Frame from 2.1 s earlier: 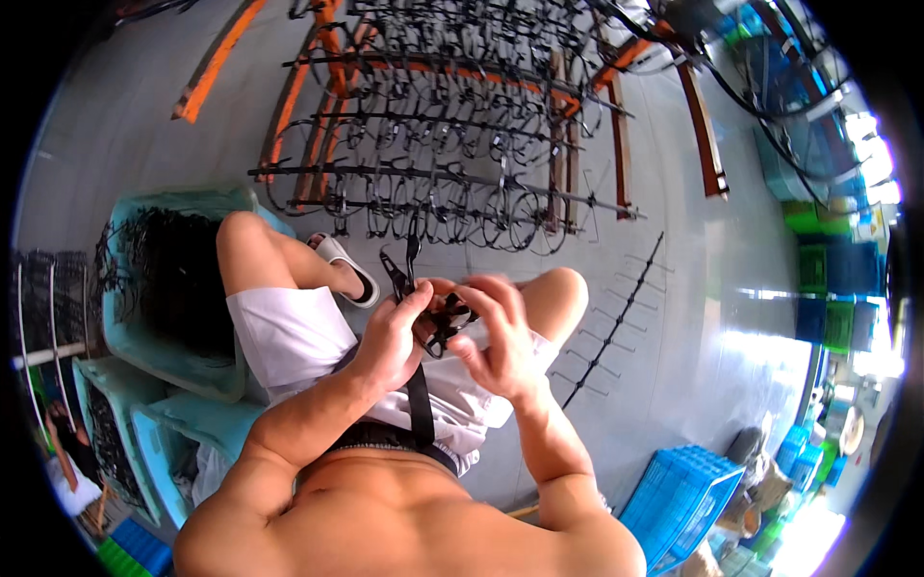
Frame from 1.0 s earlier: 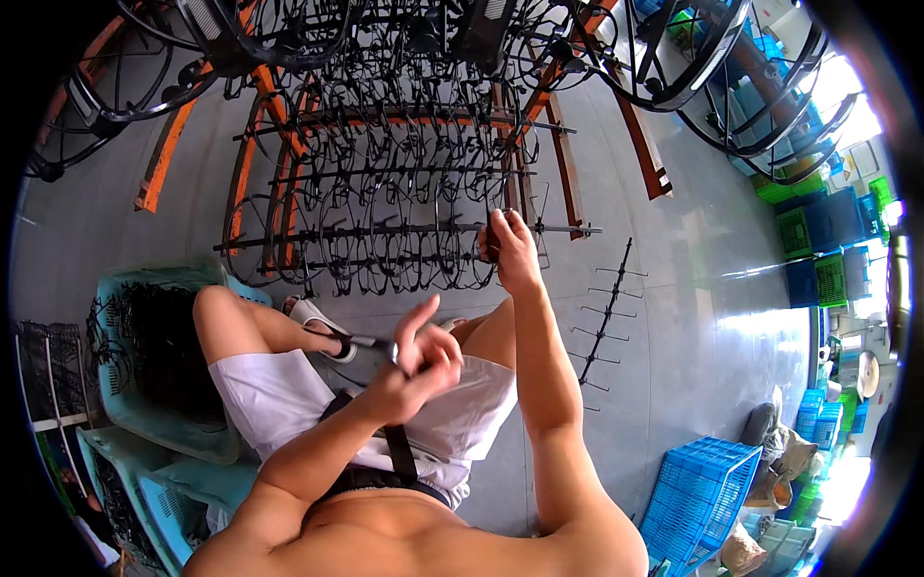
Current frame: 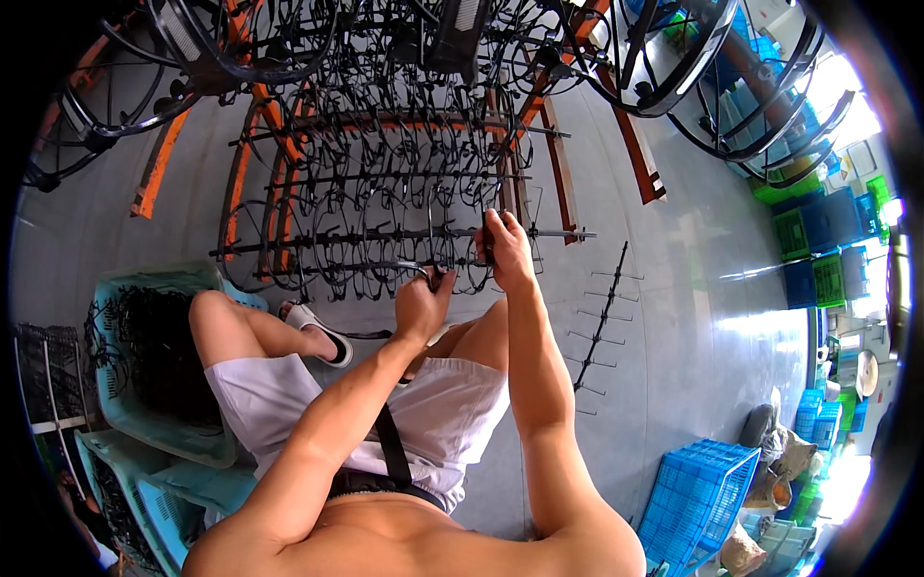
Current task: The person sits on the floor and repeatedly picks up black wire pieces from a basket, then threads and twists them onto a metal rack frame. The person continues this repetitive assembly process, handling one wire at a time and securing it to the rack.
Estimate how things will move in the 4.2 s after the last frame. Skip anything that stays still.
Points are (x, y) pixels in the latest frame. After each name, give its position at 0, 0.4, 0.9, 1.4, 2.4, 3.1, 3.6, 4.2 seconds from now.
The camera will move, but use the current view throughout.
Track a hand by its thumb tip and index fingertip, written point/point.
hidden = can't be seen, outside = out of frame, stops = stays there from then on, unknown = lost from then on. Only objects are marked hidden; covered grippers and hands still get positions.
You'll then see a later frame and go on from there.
black curved wire piece: (487, 238) (484, 243) (483, 258) hidden hidden hidden hidden hidden
black curved wire piece: (411, 270) (410, 265) (413, 259) (402, 301) (527, 233) (525, 252) hidden hidden
left hand: (452, 272)/(442, 281) (452, 269)/(441, 278) (450, 261)/(441, 267) (413, 306)/(441, 291) (494, 274)/(480, 279) (494, 268)/(481, 274) (498, 318)/(485, 310) (199, 379)/(201, 376)
right hand: (492, 209)/(488, 224) (491, 217)/(489, 232) (495, 231)/(488, 242) (463, 322)/(451, 298) (534, 213)/(527, 214) (538, 229)/(532, 233) (551, 225)/(546, 230) (616, 278)/(621, 281)

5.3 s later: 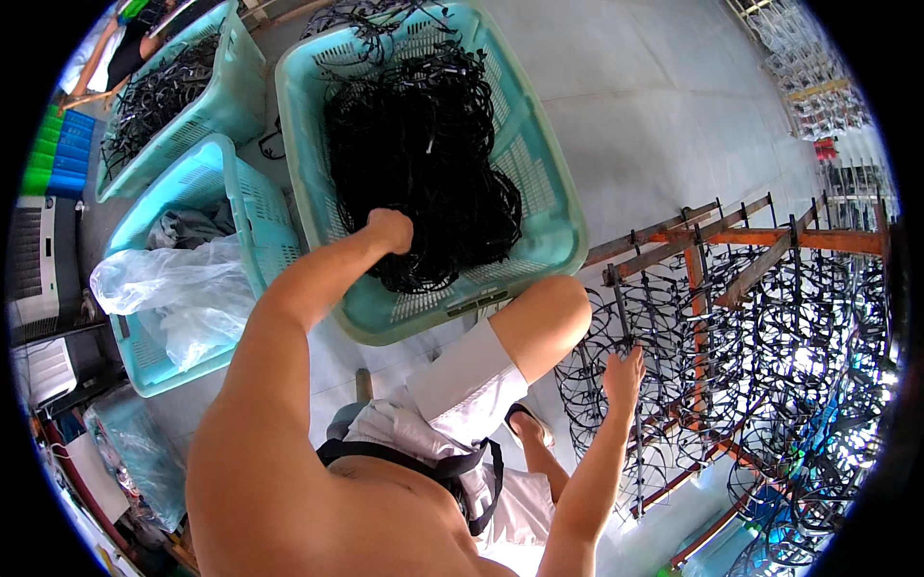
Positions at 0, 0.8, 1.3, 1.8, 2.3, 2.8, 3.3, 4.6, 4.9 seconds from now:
bundle of black wire pieces: hidden hidden hidden (403, 164) (449, 193) (399, 245) (441, 223) (496, 280) (487, 284)
left hand: (397, 241)/(395, 234) (382, 171)/(381, 136) (385, 161)/(378, 111) (411, 209)/(405, 157) (434, 229)/(449, 171) (395, 231)/(382, 218) (413, 214)/(410, 195) (512, 276)/(552, 261) (509, 254)/(540, 263)
right hand: (614, 357)/(638, 344) (595, 390)/(604, 381) (592, 372)/(603, 361) (602, 370)/(612, 361) (568, 318)/(571, 295) (415, 254)/(433, 232) (461, 246)/(471, 231) (526, 313)/(539, 297) (525, 320)/(542, 338)

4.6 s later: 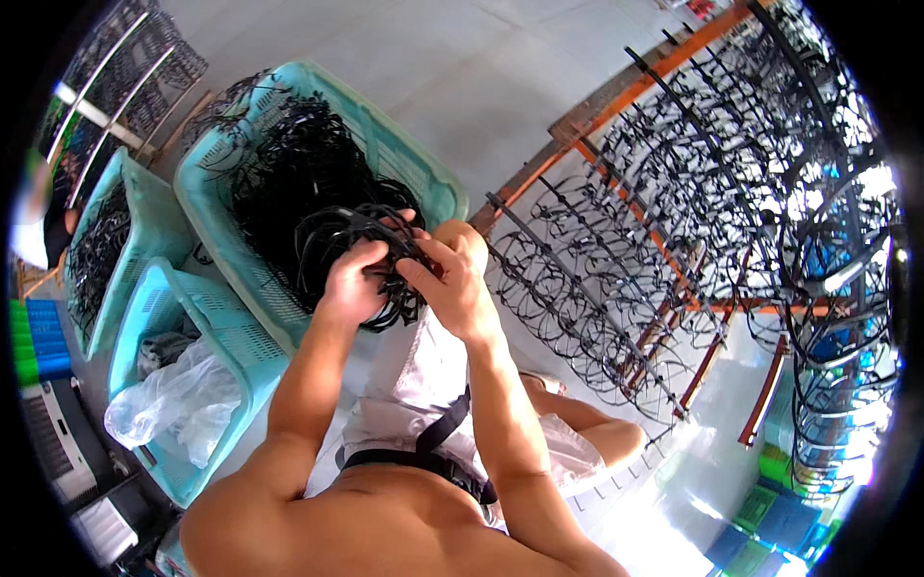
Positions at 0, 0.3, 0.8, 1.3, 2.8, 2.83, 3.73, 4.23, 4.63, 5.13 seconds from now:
bundle of black wire pieces: (364, 252) (357, 258) (351, 276) (349, 276) (471, 255) (472, 255) (483, 246) (479, 245) stops
black curved wire piece: hidden hidden (393, 231) (579, 313) (556, 276) (555, 278) (549, 274) (550, 270) (553, 271) hidden
left hand: (365, 240)/(407, 215) (361, 227)/(405, 224) (357, 240)/(399, 242) (330, 252)/(379, 220) (529, 274)/(524, 277) (530, 271)/(526, 276) (531, 265)/(530, 266) (533, 266)/(533, 270) (525, 268)/(531, 260) (519, 258)/(525, 250)
right hand: (403, 266)/(416, 250) (399, 270)/(429, 280) (413, 233)/(411, 244) (604, 308)/(589, 287) (580, 271)/(567, 261) (579, 273)/(566, 261) (534, 279)/(552, 264) (535, 275)/(544, 266) (539, 286)/(567, 265) (544, 277)/(543, 274)

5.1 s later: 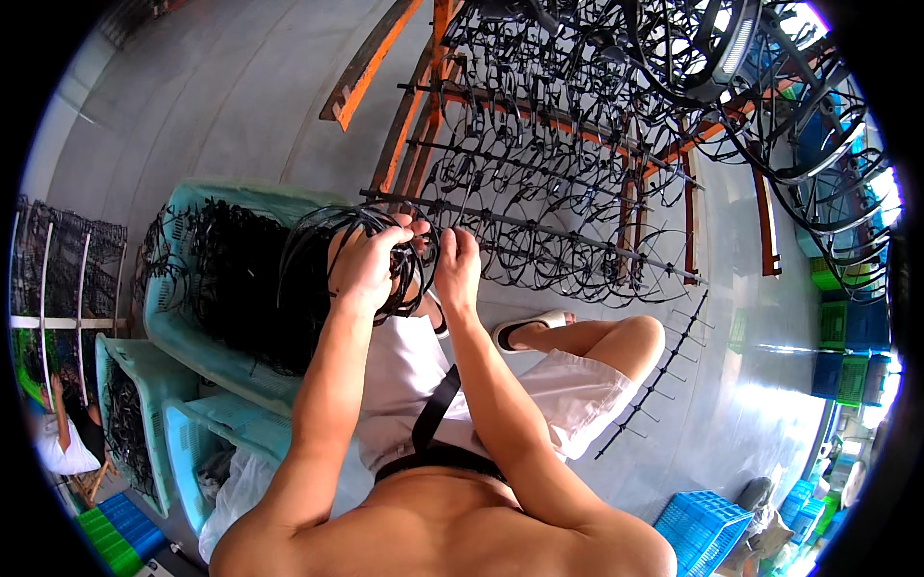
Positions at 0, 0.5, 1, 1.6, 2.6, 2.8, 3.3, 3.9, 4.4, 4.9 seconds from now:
bundle of black wire pieces: (361, 248) (357, 250) (361, 256) (392, 251) (391, 252) (394, 250) (377, 266) (463, 303) (437, 270) (440, 273)
black curved wire piece: hidden (437, 246) (531, 245) (503, 211) (504, 233) (501, 235) hidden hidden hidden hidden
black curved wire piece: hidden hidden hidden hidden hidden hidden hidden (571, 310) (564, 234) (563, 223)
left hand: (405, 231)/(408, 221) (399, 238)/(408, 224) (419, 257)/(420, 241) (445, 242)/(425, 237) (452, 230)/(432, 232) (448, 235)/(433, 237) (439, 242)/(424, 231) (511, 288)/(524, 284) (498, 255)/(480, 235) (497, 258)/(481, 244)
right hand: (449, 231)/(453, 228) (451, 236)/(465, 229) (574, 262)/(563, 257) (513, 203)/(504, 206) (494, 243)/(506, 222) (490, 242)/(504, 223) (501, 267)/(525, 233) (592, 322)/(588, 321) (570, 219)/(561, 221) (566, 213)/(558, 213)

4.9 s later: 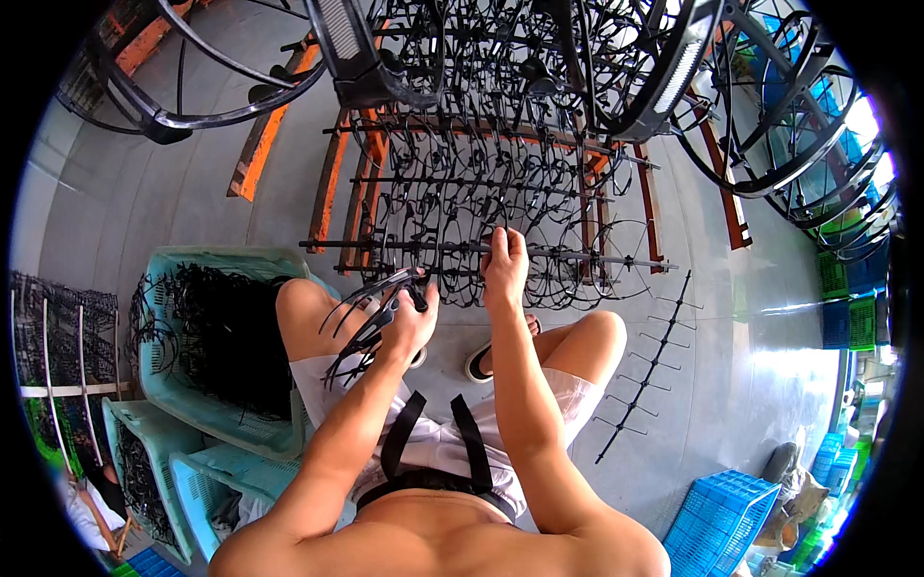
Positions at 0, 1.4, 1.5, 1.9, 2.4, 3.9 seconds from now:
bundle of black wire pieces: (381, 310) (366, 295) (367, 294) (367, 293) (368, 327) (421, 295)
black curved wire piece: (500, 238) (488, 272) (488, 272) (485, 269) hidden hidden
black curved wire piece: hidden hidden hidden hidden (416, 329) (536, 243)
left hand: (434, 286)/(418, 274) (426, 271)/(419, 264) (427, 272)/(420, 265) (427, 273)/(418, 264) (396, 317)/(406, 293) (480, 280)/(468, 274)
right hand: (499, 227)/(493, 229) (476, 282)/(489, 259) (477, 279)/(488, 258) (479, 274)/(483, 261) (414, 332)/(410, 334) (541, 238)/(534, 225)

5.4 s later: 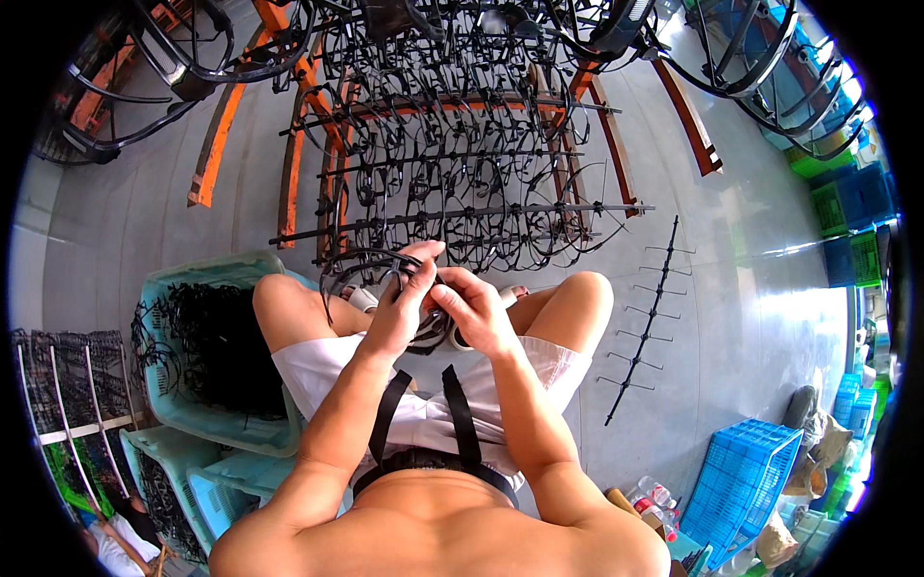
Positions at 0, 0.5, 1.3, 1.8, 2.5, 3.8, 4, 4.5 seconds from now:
bundle of black wire pieces: (387, 286) (469, 306) (446, 279) (447, 276) (436, 248) (474, 286) (447, 274) (487, 272)
black curved wire piece: hidden (526, 280) (536, 185) (530, 182) (537, 233) hidden hidden hidden
black curved wire piece: hidden hidden hidden hidden hidden (530, 302) (666, 248) (578, 203)
left hand: (424, 264)/(436, 248) (482, 315)/(501, 306) (492, 250)/(484, 239) (492, 246)/(484, 242) (492, 227)/(482, 226) (506, 276)/(523, 278) (491, 270)/(508, 254) (537, 248)/(528, 229)
right hand: (434, 291)/(425, 276) (549, 283)/(539, 289) (537, 171)/(530, 175) (532, 166)/(524, 170) (546, 229)/(542, 216) (539, 283)/(527, 288) (680, 265)/(662, 254) (582, 181)/(571, 185)

